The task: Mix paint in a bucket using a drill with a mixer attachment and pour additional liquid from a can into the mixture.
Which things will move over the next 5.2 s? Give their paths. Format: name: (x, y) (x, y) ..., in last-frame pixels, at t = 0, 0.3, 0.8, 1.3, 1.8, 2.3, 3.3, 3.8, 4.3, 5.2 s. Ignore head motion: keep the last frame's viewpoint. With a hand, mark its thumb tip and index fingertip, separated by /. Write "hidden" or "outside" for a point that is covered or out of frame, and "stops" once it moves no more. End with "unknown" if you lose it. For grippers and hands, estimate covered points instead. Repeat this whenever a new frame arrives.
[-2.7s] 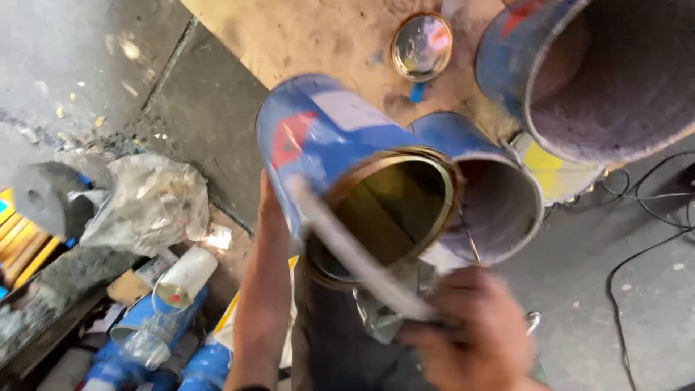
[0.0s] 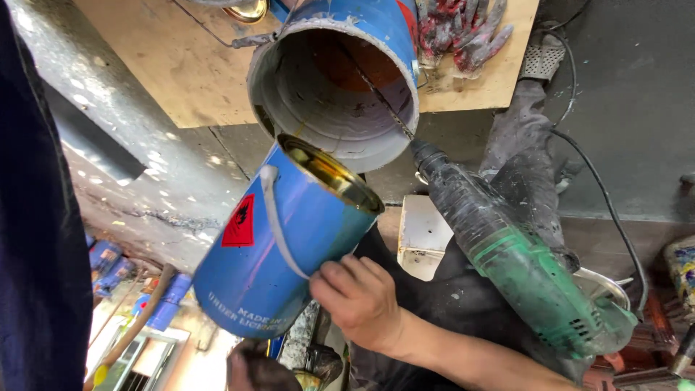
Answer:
small blue metal can with white handle: (288, 239) (312, 217) (322, 192) (342, 192) (318, 213) (306, 211) (304, 254) (306, 246) (308, 240) (197, 213)
left hand: outside/(254, 372) (253, 309)/(271, 296) (261, 259)/(279, 265) (269, 212)/(291, 220) (288, 197)/(293, 189) (262, 235)/(276, 237) unknown
right hand: (322, 291)/(315, 280) (312, 288)/(308, 275) (317, 292)/(301, 265) (400, 301)/(392, 298) (373, 320)/(346, 306) (358, 298)/(339, 280) (382, 277)/(376, 267) (384, 269)/(380, 260) (382, 265)/(370, 252) (256, 272)/(242, 266)

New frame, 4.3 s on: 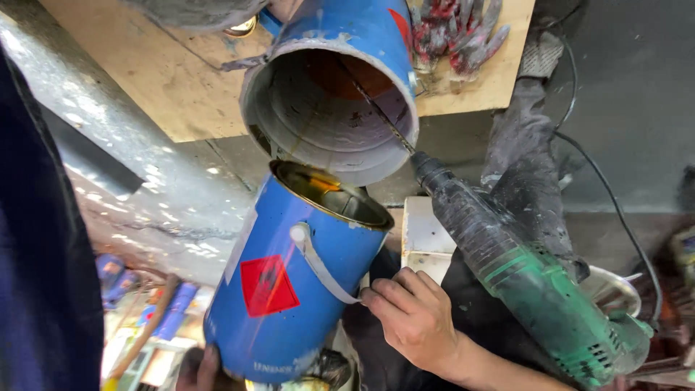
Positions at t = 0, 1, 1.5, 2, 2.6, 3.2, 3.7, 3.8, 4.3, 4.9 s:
small blue metal can with white handle: (295, 272) (168, 261) (71, 216) hidden hidden (151, 184) hidden hidden hidden hidden
green and black drill with mixer attachment: (519, 274) (519, 274) (519, 274) (519, 274) (477, 217) (470, 332) (387, 353) (378, 344) (368, 330) (345, 331)
left hand: (223, 366)/(225, 369) (235, 216)/(246, 208) (281, 209)/(293, 206) (273, 196)/(279, 184) (408, 159)/(431, 158) (421, 211)/(458, 207) (367, 243)/(402, 255) (361, 241)/(391, 252) (357, 228)/(382, 238) (342, 233)/(363, 245)
right hand: (378, 308)/(365, 295) (239, 322)/(222, 317) (130, 186)/(120, 173) unknown

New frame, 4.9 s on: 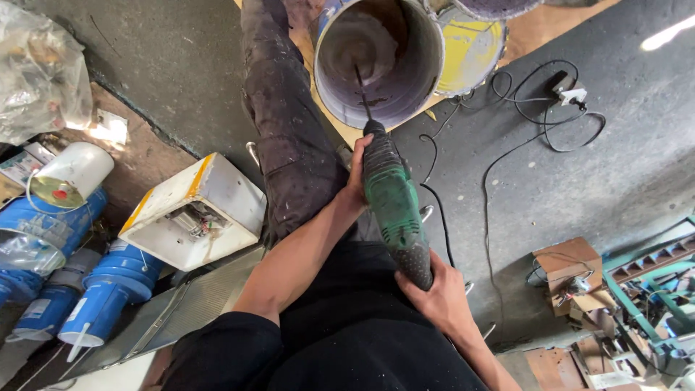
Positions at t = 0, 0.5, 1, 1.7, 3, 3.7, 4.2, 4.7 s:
green and black drill with mixer attachment: (391, 195) (376, 188) (416, 167) (388, 191) (422, 198) (398, 176) (442, 175) (399, 193)
left hand: (369, 134)/(392, 152) (344, 120)/(373, 136) (377, 94)/(404, 106) (351, 125)/(376, 137) (382, 133)/(404, 142) (353, 104)/(381, 112) (400, 104)/(424, 113) (357, 124)/(382, 135)
right hand: (399, 276)/(411, 256) (388, 273)/(402, 251) (417, 249)/(439, 247) (398, 272)/(414, 262) (432, 273)/(445, 277) (409, 255)/(425, 248) (444, 253)/(456, 256) (409, 266)/(427, 263)

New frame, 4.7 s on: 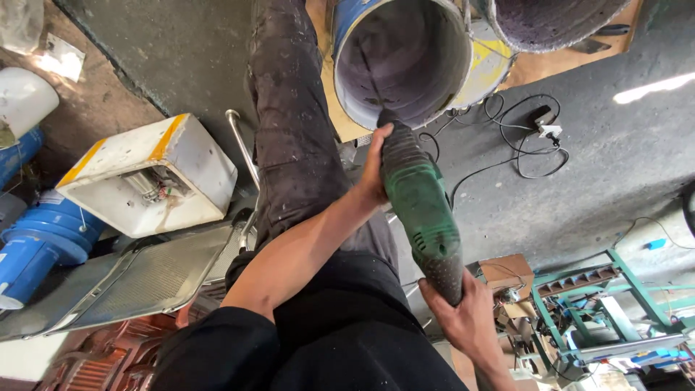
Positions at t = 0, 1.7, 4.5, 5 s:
green and black drill with mixer attachment: (418, 204) (534, 281) (527, 254) (538, 260)
left hand: (389, 124)/(413, 142) (503, 185)/(503, 207) (505, 159)/(493, 198) (518, 167)/(508, 201)

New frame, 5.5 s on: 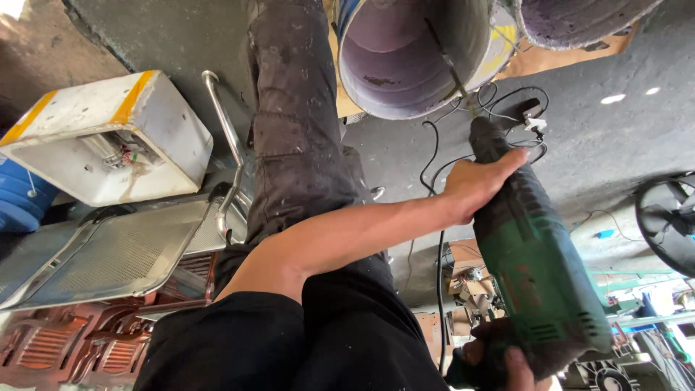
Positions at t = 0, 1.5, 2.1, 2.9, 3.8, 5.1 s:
green and black drill with mixer attachment: (532, 250) (420, 209) (483, 211) (449, 195) (464, 196) (484, 186)
left hand: (523, 154)/(493, 182) (409, 112)/(424, 132) (468, 110)/(472, 136) (415, 93)/(432, 113) (428, 112)/(439, 135) (442, 96)/(454, 122)
right hand: (509, 352)/(493, 327) (404, 300)/(412, 293) (459, 292)/(453, 288) (442, 288)/(442, 288) (466, 286)/(461, 286) (483, 275)/(477, 271)

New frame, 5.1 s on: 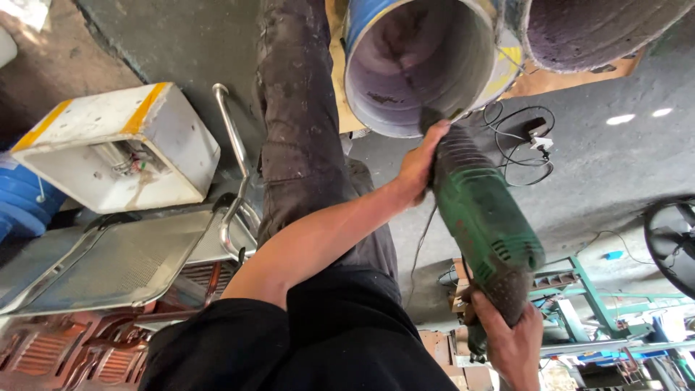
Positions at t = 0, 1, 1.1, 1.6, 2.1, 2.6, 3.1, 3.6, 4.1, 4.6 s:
green and black drill with mixer attachment: (481, 212) (500, 204) (492, 210) (439, 212) (485, 198) (469, 220) (435, 209) (483, 210) (462, 223) (455, 210)
left hand: (444, 126)/(456, 147) (471, 120)/(470, 146) (461, 125)/(464, 149) (405, 125)/(428, 138) (451, 97)/(463, 107) (443, 134)/(453, 151) (408, 115)/(428, 130) (467, 108)/(482, 125) (446, 138)/(459, 153) (441, 113)/(460, 132)
right hand: (478, 297)/(473, 293) (491, 290)/(485, 289) (485, 293)/(481, 290) (437, 301)/(449, 308) (468, 291)/(470, 293) (460, 303)/(461, 308) (432, 304)/(445, 288) (467, 297)/(483, 288) (456, 307)/(461, 303) (456, 299)/(470, 280)

